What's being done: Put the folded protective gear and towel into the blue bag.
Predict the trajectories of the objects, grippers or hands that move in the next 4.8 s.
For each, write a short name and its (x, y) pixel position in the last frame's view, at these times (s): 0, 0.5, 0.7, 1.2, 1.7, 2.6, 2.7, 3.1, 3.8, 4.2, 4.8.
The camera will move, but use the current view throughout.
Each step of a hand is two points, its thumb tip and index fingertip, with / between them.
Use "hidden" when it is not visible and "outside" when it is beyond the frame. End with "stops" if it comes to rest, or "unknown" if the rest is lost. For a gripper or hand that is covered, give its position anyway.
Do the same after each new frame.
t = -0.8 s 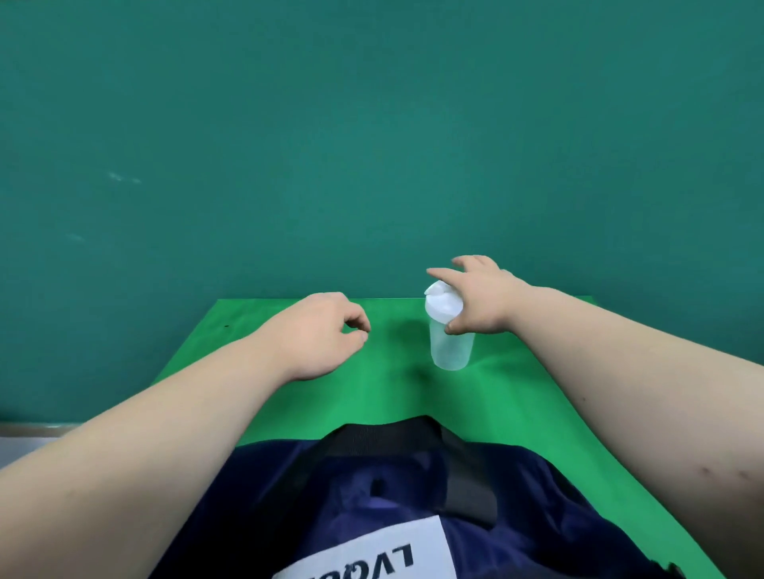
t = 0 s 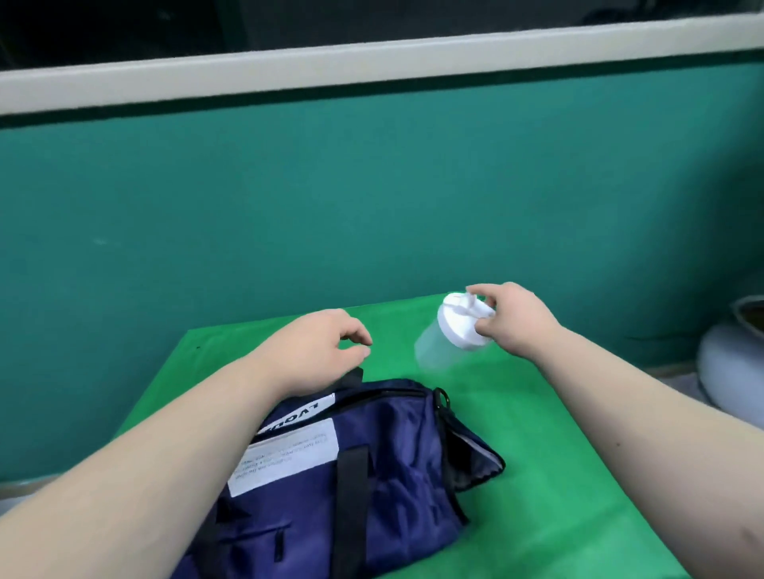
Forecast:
clear shaker bottle with white lid: (452, 333) (561, 507) (555, 528) (532, 497) (521, 486) (455, 453) (451, 448) (453, 444) (439, 453) hidden hidden
navy blue duffel bag: (328, 480) (328, 480) (328, 480) (289, 475) (289, 475) (295, 491) (295, 486) (305, 473) (307, 470) (318, 470) (317, 481)
left hand: (367, 347)/(371, 343) (461, 453)/(462, 445) (471, 476)/(466, 458) (476, 438)/(476, 427) (461, 426)/(461, 422) (458, 423)/(463, 428) (452, 419)/(458, 423) (449, 417)/(455, 405) (431, 422)/(449, 419) (416, 394)/(429, 403) (439, 443)/(438, 437)
right hand: (485, 323)/(466, 290) (623, 552)/(615, 486) (599, 570)/(593, 501) (560, 532)/(561, 486) (545, 522)/(545, 477) (446, 479)/(470, 415) (445, 469)/(466, 412) (468, 443)/(462, 409) (446, 427)/(449, 434) (457, 437)/(467, 452) (456, 459)/(469, 479)

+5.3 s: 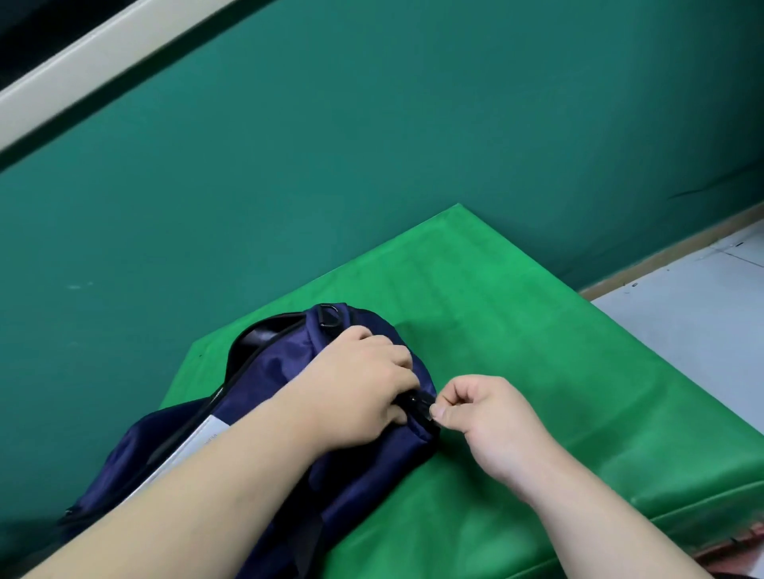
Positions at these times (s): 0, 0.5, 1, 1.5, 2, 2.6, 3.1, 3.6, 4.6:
navy blue duffel bag: (269, 448) (269, 440) (250, 461) (136, 528) (170, 510) (152, 514) (170, 500) (174, 498) (231, 468)
left hand: (407, 426)/(409, 397) (357, 384)/(355, 381) (319, 446)/(338, 426) outside outside/(40, 540) (80, 506)/(64, 492) (60, 511)/(57, 487) (72, 480)/(84, 471) (176, 412)/(161, 413)
right hand: (426, 409)/(446, 421) (439, 405)/(457, 417) (402, 428)/(393, 417) (36, 531)/(32, 526) (53, 522)/(55, 514) (26, 496)/(41, 492) (90, 442)/(107, 453) (137, 397)/(149, 414) (352, 282)/(360, 293)

